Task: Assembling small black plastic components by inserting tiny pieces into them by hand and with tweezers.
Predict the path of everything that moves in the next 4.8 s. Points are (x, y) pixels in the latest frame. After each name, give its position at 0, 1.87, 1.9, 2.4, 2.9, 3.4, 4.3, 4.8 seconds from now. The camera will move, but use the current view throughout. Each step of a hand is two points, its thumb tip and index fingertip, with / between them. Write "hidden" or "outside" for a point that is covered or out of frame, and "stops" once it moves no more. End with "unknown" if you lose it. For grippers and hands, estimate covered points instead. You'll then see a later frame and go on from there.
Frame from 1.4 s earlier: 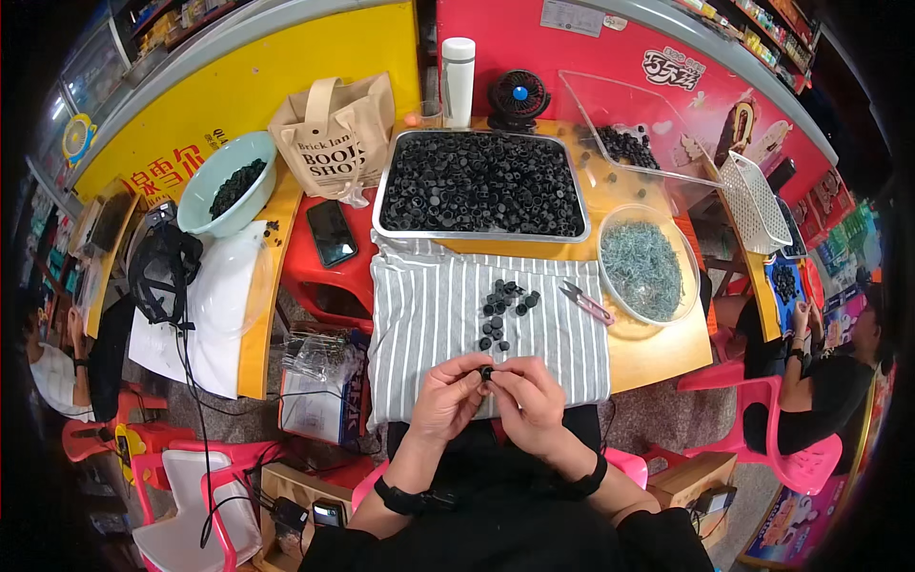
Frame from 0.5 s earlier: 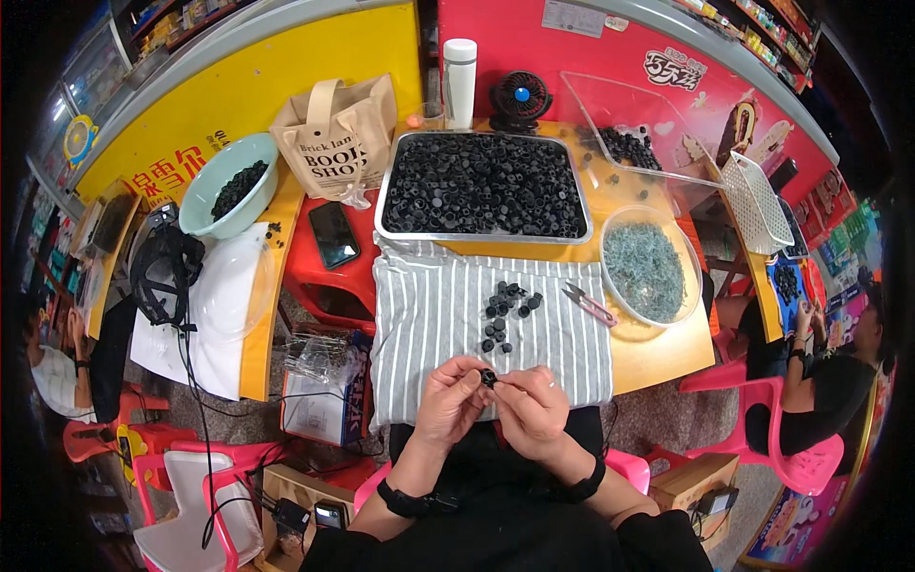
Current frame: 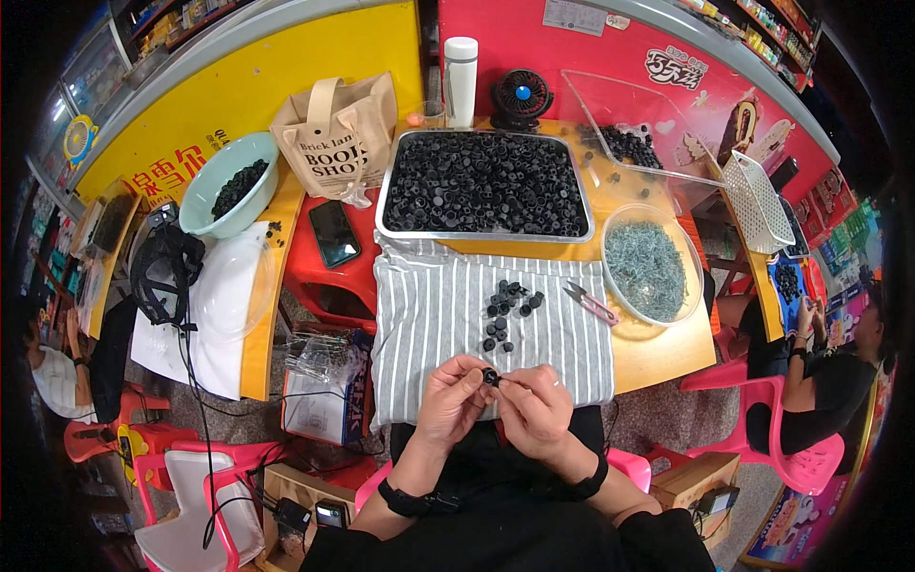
black plastic cap: (490, 376) (489, 377) (490, 377) (486, 377) (487, 375) (489, 372) (496, 365) (661, 148)
left hand: (474, 372)/(483, 368) (474, 374)/(482, 364) (474, 375)/(482, 366) (472, 373)/(484, 369) (476, 370)/(486, 365) (477, 370)/(489, 365) (496, 373)/(500, 348) (496, 373)/(499, 345)
right hand: (503, 390)/(505, 384) (500, 391)/(501, 383) (499, 391)/(500, 383) (496, 390)/(496, 384) (490, 387)/(495, 388) (483, 383)/(501, 373) (498, 369)/(502, 353) (661, 155)/(666, 147)

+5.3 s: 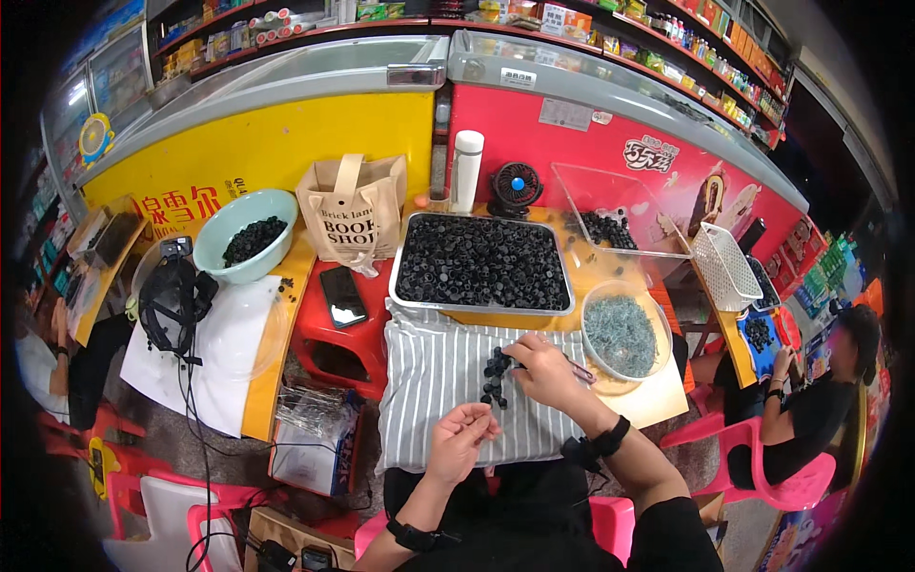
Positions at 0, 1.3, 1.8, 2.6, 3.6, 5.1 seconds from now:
bunch of tiny metal springs: hidden hidden hidden hidden (620, 339) (551, 396)
right hand: (518, 369)/(510, 358) (519, 380)/(516, 374) (527, 391)/(525, 385) (496, 435)/(497, 421) (626, 336)/(623, 332) (559, 386)/(561, 384)

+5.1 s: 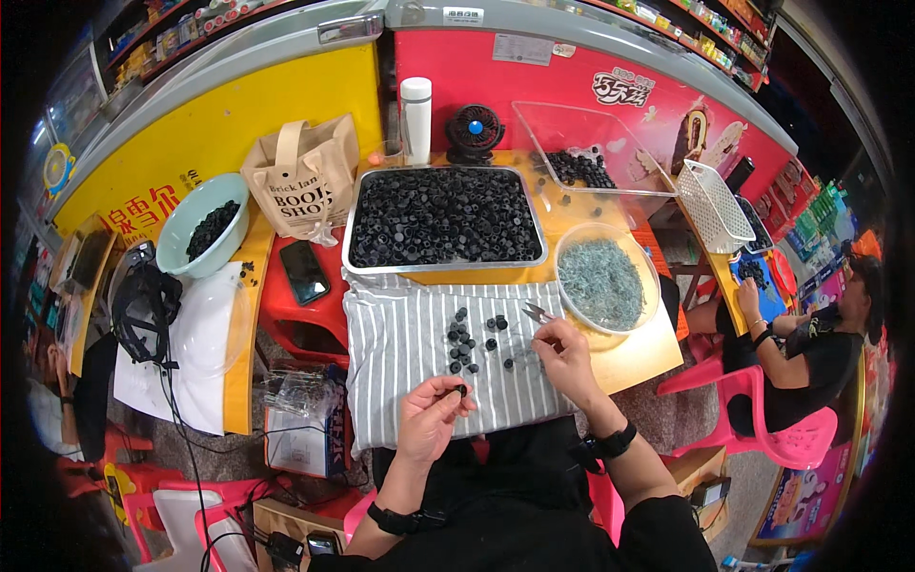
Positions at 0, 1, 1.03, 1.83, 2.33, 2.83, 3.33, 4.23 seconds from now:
bunch of tiny metal springs: (529, 355) (527, 355) (526, 355) (532, 355) (525, 367) (516, 380) (516, 392) (532, 369)
left hand: (453, 394)/(460, 383) (452, 395)/(459, 383) (452, 395)/(459, 383) (452, 394)/(459, 383) (459, 397)/(464, 384) (467, 390)/(472, 379) (510, 386)/(512, 389) (528, 365)/(528, 368)
right hand: (537, 343)/(539, 341) (535, 341)/(539, 340) (535, 341)/(539, 340) (548, 352)/(546, 349) (548, 349)/(547, 347) (521, 367)/(520, 367) (520, 392)/(521, 392) (536, 368)/(536, 365)

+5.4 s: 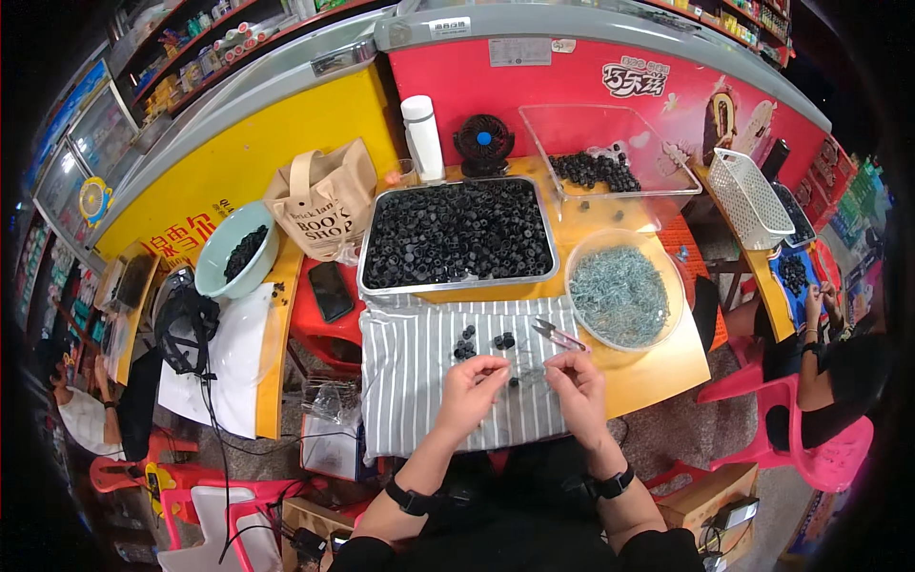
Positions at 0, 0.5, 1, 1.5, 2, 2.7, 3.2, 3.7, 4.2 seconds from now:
small black plastic insert: (513, 382) (513, 382) (513, 382) (513, 382) (513, 382) (513, 382) (512, 391) (511, 400) (476, 410)
left hand: (507, 371)/(512, 362) (479, 403)/(485, 384) (482, 404)/(488, 385) (484, 401)/(488, 377) (479, 405)/(478, 384) (469, 411)/(464, 390) (475, 419)/(481, 407) (469, 406)/(476, 393) (458, 398)/(468, 392)
right hand: (550, 372)/(551, 369) (530, 384)/(529, 379) (531, 377)/(527, 372) (535, 377)/(535, 375) (522, 396)/(510, 388) (537, 405)/(537, 395) (521, 406)/(512, 395) (517, 410)/(518, 399) (487, 415)/(485, 406)

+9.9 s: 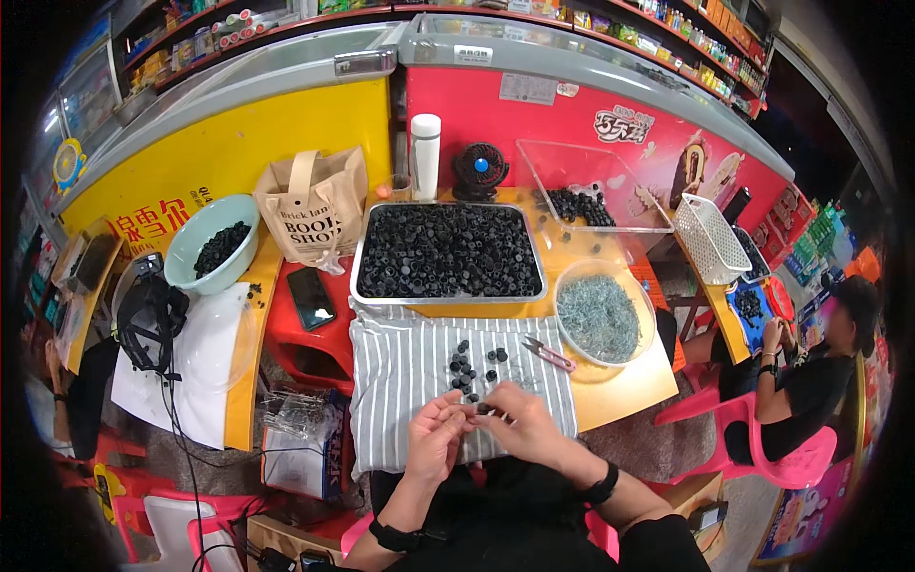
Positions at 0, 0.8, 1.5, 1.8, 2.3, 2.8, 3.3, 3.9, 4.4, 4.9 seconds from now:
left hand: (455, 412)/(461, 399) (470, 410)/(478, 407) (462, 413)/(470, 409) stops
right hand: (484, 419)/(485, 404) (512, 352)/(502, 346) (509, 395)/(507, 390) (509, 401)/(506, 394) (487, 422)/(481, 407) (532, 407)/(532, 403) (544, 406)/(538, 403) (550, 404)/(548, 400) (539, 409)/(541, 402) (540, 406)/(543, 403)

